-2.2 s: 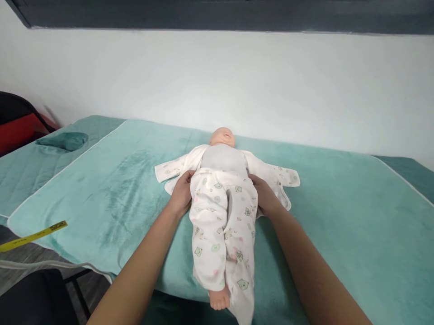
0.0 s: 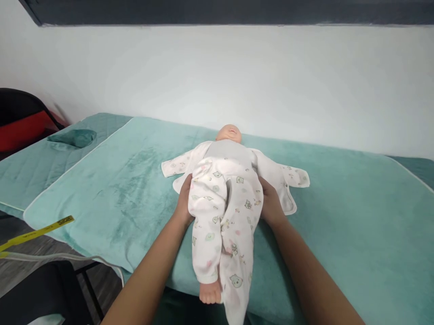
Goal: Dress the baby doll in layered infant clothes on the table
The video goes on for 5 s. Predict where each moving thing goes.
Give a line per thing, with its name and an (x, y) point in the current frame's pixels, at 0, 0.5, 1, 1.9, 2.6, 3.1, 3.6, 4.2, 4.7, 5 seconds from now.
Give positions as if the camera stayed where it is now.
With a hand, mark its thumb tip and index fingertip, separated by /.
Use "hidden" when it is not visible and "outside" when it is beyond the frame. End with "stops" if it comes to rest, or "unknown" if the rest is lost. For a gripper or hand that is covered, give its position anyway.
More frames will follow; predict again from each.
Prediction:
white printed baby pants: (224, 219) (223, 218) (227, 221) (230, 220) (230, 213) stops
left hand: (207, 186)/(203, 181) (204, 182)/(204, 181) (205, 179)/(206, 174) (207, 169)/(210, 165) (208, 149)/(207, 153) (212, 164)/(213, 160) (208, 148)/(207, 149) (209, 156)/(213, 153) (204, 174)/(207, 170) (207, 173)/(210, 169)
right hand: (244, 189)/(242, 182) (244, 199)/(239, 191) (245, 183)/(246, 184) (253, 173)/(257, 175) (252, 161)/(250, 163) (246, 160)/(248, 164) (249, 151)/(253, 156) (247, 154)/(245, 153) (250, 173)/(246, 173) (248, 175)/(245, 170)

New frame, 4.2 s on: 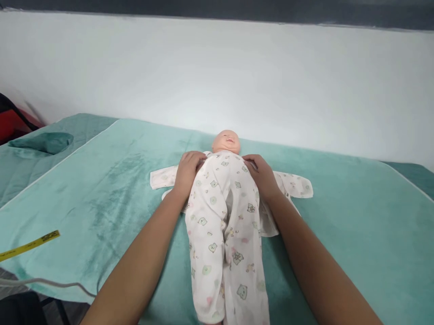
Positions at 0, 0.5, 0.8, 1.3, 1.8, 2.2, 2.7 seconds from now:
white printed baby pants: (225, 231) (225, 230) (227, 231) (231, 231) (236, 233) (237, 236) (231, 232)
left hand: (204, 165)/(208, 162) (198, 187)/(201, 182) (202, 186)/(205, 181) (209, 186)/(209, 174) (216, 190)/(217, 179) (211, 185)/(217, 183) (208, 183)/(212, 178)
right hand: (246, 163)/(243, 161) (250, 185)/(245, 184) (248, 188)/(244, 181) (247, 183)/(243, 177) (247, 182)/(244, 178) (251, 193)/(245, 180) (248, 183)/(244, 174)

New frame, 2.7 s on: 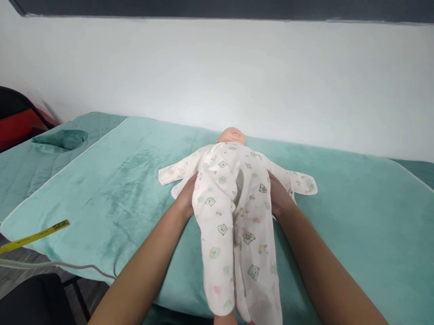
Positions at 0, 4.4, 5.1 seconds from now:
baby doll: (233, 183) (226, 187) (225, 191)
white printed baby pants: (235, 221) (225, 221) (223, 224)
left hand: (214, 175)/(218, 171) (193, 177)/(201, 173) (202, 306)/(208, 272)
right hand: (252, 176)/(248, 168) (262, 214)/(257, 202) (216, 300)/(208, 305)

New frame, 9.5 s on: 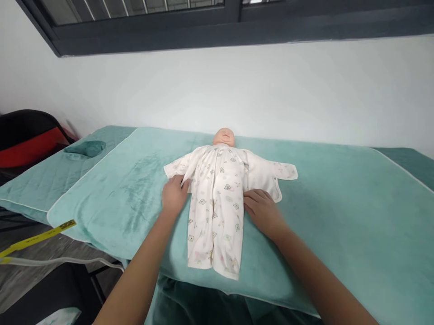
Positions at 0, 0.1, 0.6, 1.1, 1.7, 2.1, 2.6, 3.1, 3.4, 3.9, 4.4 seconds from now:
white printed baby jacket: (224, 168) (225, 168) (225, 168) (222, 169) (222, 168) (225, 168) (225, 175) stops
left hand: (187, 179)/(186, 182) (186, 180)/(185, 181) (186, 184)/(187, 176) (184, 176)/(181, 172) (187, 177)/(182, 170) (221, 189)/(229, 188) (214, 142)/(214, 143) (223, 142)/(223, 144) (223, 140)/(223, 143) (226, 140)/(226, 140) (227, 138)/(225, 140)
right hand: (246, 204)/(239, 206) (246, 203)/(240, 206) (271, 189)/(277, 185) (218, 179)/(214, 172) (241, 197)/(242, 188) (247, 201)/(244, 205) (221, 146)/(230, 151) (231, 146)/(231, 149) (228, 140)/(228, 144) (230, 141)/(230, 142) (225, 145)/(222, 146)

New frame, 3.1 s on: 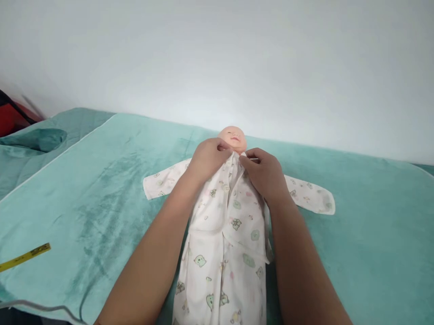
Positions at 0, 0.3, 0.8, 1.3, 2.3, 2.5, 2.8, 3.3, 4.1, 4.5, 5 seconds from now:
left hand: (232, 152)/(233, 155) (232, 149)/(233, 153) (237, 149)/(237, 150) (239, 146)/(235, 149) (231, 152)/(232, 147) (227, 149)/(228, 146) (230, 163)/(231, 164) (234, 162)/(233, 165) (233, 168)/(232, 165) (234, 165)/(228, 161) (233, 167)/(230, 160)
right hand: (244, 159)/(244, 164) (241, 151)/(239, 156) (244, 152)/(243, 152) (236, 158)/(231, 159) (236, 159)/(237, 149) (239, 157)/(239, 151) (235, 168)/(246, 177) (237, 159)/(241, 172) (235, 165)/(238, 171) (238, 162)/(238, 169) (233, 173)/(236, 166)

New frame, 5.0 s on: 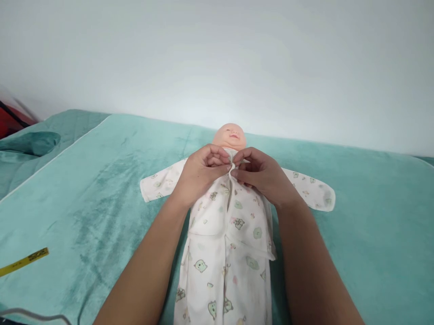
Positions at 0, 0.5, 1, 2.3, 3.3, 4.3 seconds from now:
left hand: (232, 167)/(228, 160) (229, 166)/(226, 157) (229, 175)/(226, 168) (231, 201)/(229, 192) (233, 197)/(229, 188) (232, 194)/(234, 185)
right hand: (233, 173)/(235, 165) (233, 169)/(233, 164) (234, 170)/(243, 178) (232, 190)/(242, 204) (231, 199)/(234, 199) (227, 202)/(236, 198)

